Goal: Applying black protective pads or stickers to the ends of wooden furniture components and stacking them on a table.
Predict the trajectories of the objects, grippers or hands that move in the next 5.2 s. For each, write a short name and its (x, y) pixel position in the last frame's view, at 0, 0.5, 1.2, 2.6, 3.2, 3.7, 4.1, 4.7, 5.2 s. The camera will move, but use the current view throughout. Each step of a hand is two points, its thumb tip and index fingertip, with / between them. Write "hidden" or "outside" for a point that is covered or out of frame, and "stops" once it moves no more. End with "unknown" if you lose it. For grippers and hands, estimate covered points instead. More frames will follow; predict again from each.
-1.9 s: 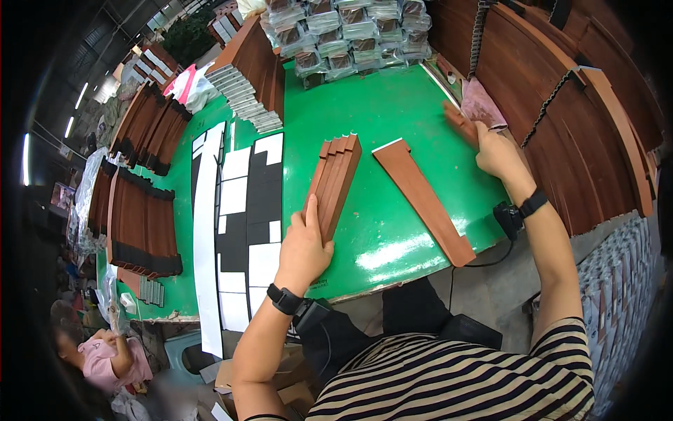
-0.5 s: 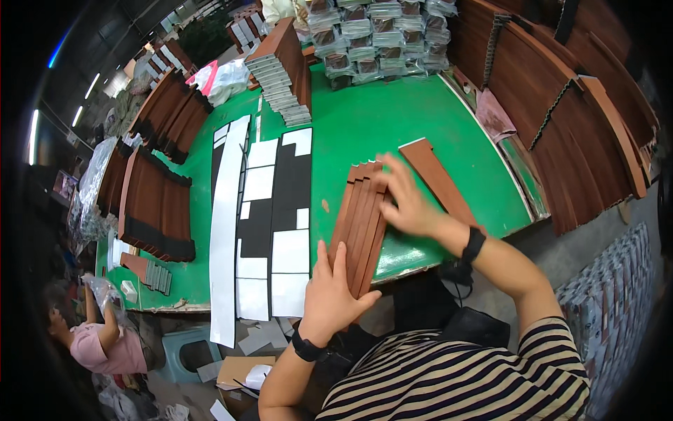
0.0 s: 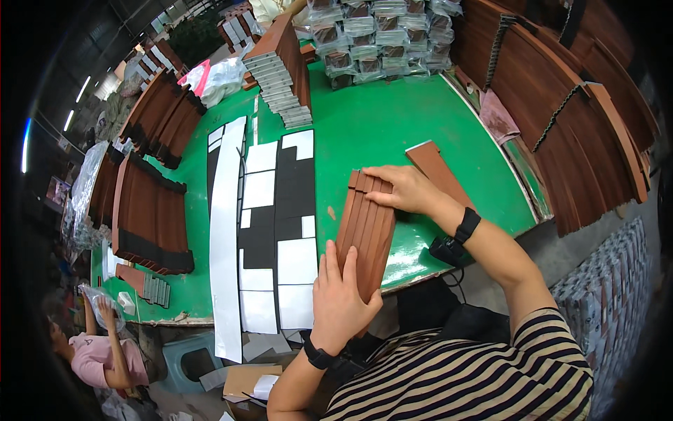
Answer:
brown wooden slat: (444, 179) (446, 198) (397, 226) stops
black and white adhesive pad sheet: (296, 219) (296, 219) (296, 219) (296, 219) (296, 219) (296, 219) (308, 218) (314, 218) (314, 212)
long white backing strip: (225, 232) (225, 232) (225, 232) (225, 232) (225, 232) (225, 232) (225, 232) (210, 222) (207, 225)
black and white adhesive pad sheet: (211, 171) (211, 171) (211, 171) (211, 171) (211, 171) (211, 171) (211, 171) (232, 220) (229, 227)
left hand: (372, 293)/(350, 249) (369, 289)/(346, 249) (391, 269)/(357, 231) (343, 218)/(312, 182) (270, 255)/(244, 243) (280, 257)/(248, 243) (275, 239)/(251, 234) (244, 222)/(226, 217) (317, 227)/(285, 209)
right hand: (371, 210)/(365, 167) (401, 169)/(410, 144) (381, 212)/(389, 184) (362, 179)/(363, 136) (382, 152)/(385, 133) (393, 150)/(392, 141) (393, 152)/(392, 142) stops

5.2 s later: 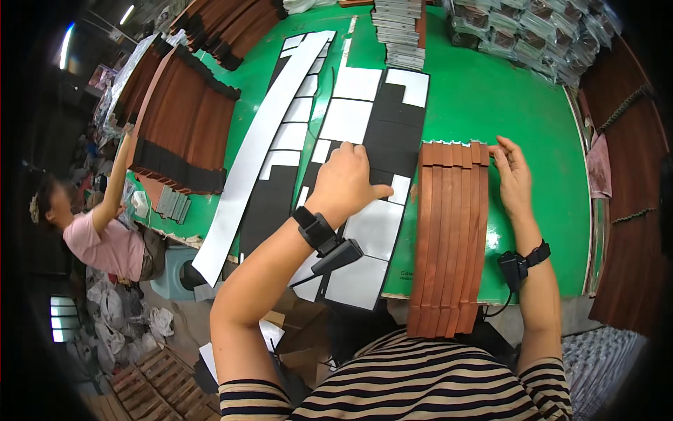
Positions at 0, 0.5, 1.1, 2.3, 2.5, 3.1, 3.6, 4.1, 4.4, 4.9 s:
black and white adhesive pad sheet: (387, 171) (381, 175) (371, 169) (319, 316) (288, 326) (424, 340) (437, 339) stops
small black pad: hidden hidden hidden (515, 324) (517, 309) (474, 304) stops
left hand: (387, 193)/(356, 157) (377, 191)/(350, 162) (347, 255)/(351, 211) (272, 289)/(247, 230) (274, 293)/(269, 245) (418, 340)/(444, 326) stops
right hand: (497, 150)/(496, 138) (493, 151)/(492, 137) (507, 167)/(512, 101) (470, 355)/(525, 316) (493, 330)/(525, 285) (461, 323)/(479, 295) stops

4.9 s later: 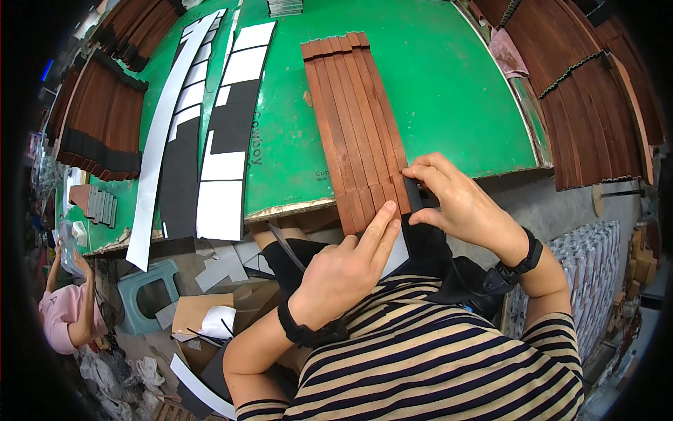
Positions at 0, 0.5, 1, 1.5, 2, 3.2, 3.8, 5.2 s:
brown wooden slat: (387, 124) (387, 124) (396, 112) stops
black and white adhesive pad sheet: (396, 258) (397, 256) (376, 244) (357, 198) (323, 229) (387, 274) (388, 275) (371, 262)
small black pad: (413, 195) (413, 194) (422, 183) stops
small black pad: hidden hidden hidden (363, 259) (397, 285) (404, 197) (404, 196) (398, 212)
left hand: (370, 251)/(390, 222) (374, 253)/(389, 222) (349, 229)/(334, 192) (346, 210)/(347, 202) (287, 214)/(288, 206) (380, 253)/(392, 218) (380, 254)/(392, 220) (345, 237)/(335, 227)
right hand: (415, 222)/(408, 171) (415, 222)/(412, 166) (429, 205)/(424, 146) (374, 253)/(363, 204) (369, 273)/(368, 260) (413, 213)/(403, 164) (412, 212)/(402, 162) (406, 246)/(398, 199)

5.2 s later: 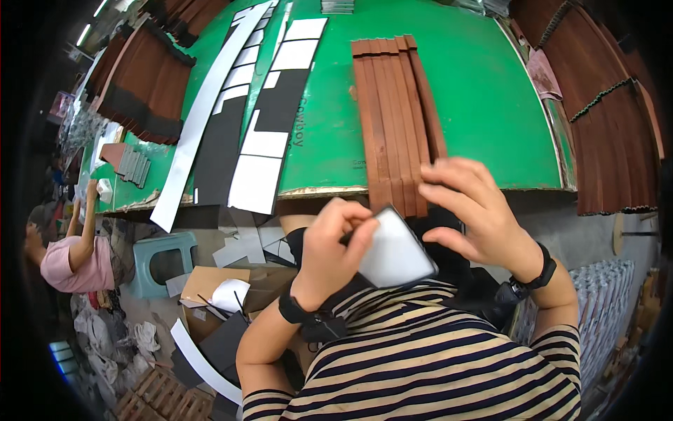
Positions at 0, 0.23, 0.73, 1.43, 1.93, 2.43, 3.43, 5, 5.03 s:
black and white adhesive pad sheet: (393, 253) (378, 223) (380, 200) (380, 268) (397, 263) (379, 266) stops
small black pad: hidden hidden (362, 240) (460, 180) (449, 188) (435, 194) (412, 198) stops
left hand: (372, 225)/(365, 214) (350, 192)/(348, 185) (350, 196)/(360, 197) (381, 236)/(370, 234) (407, 224)/(400, 175) (395, 226)/(386, 180) (394, 224)/(387, 177) stops
right hand: (428, 240)/(428, 193) (406, 261)/(405, 241) (377, 254)/(368, 220) (449, 193)/(459, 155) (438, 210)/(438, 166) (428, 215)/(433, 171) (412, 223)/(413, 171) stops

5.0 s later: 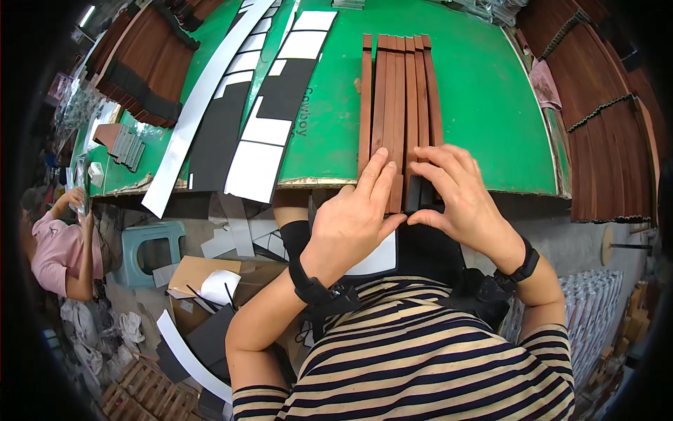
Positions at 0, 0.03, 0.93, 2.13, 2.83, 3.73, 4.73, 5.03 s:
black and white adhesive pad sheet: (379, 258) (379, 258) (380, 257) (361, 260) (371, 222) (339, 207) (272, 220) (334, 276)
small black pad: hidden hidden hidden hidden hidden (360, 264) (418, 202) (445, 180)
left hand: (394, 219)/(388, 166) (394, 219)/(388, 166) (393, 218)/(387, 170) (360, 216)/(341, 181) (339, 228)/(345, 229) (314, 214)/(328, 221) (208, 215)/(215, 181) (297, 237)/(287, 235)
right hand: (417, 219)/(418, 161) (417, 219)/(418, 163) (417, 218)/(420, 172) (409, 230)/(419, 187) (387, 166)/(377, 155) (374, 274)/(352, 242) (399, 220)/(415, 176) (426, 199)/(443, 147)

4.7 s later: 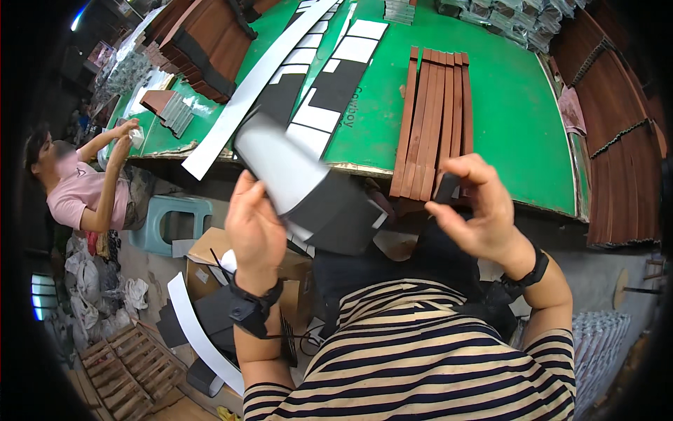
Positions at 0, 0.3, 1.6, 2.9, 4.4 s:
black and white adhesive pad sheet: (310, 195) (358, 257) (408, 285) (415, 262) (427, 254)
small black pad: (446, 188) (471, 175) (426, 208) (434, 195) (433, 190)
left hand: (251, 179)/(263, 152) (330, 215)/(321, 212) (419, 225)/(408, 223) (422, 222)/(411, 211) (426, 216)/(418, 208)
right hand: (427, 205)/(445, 162) (452, 193)/(471, 145) (418, 238)/(428, 186) (438, 217)/(445, 174) (438, 209)/(441, 169)

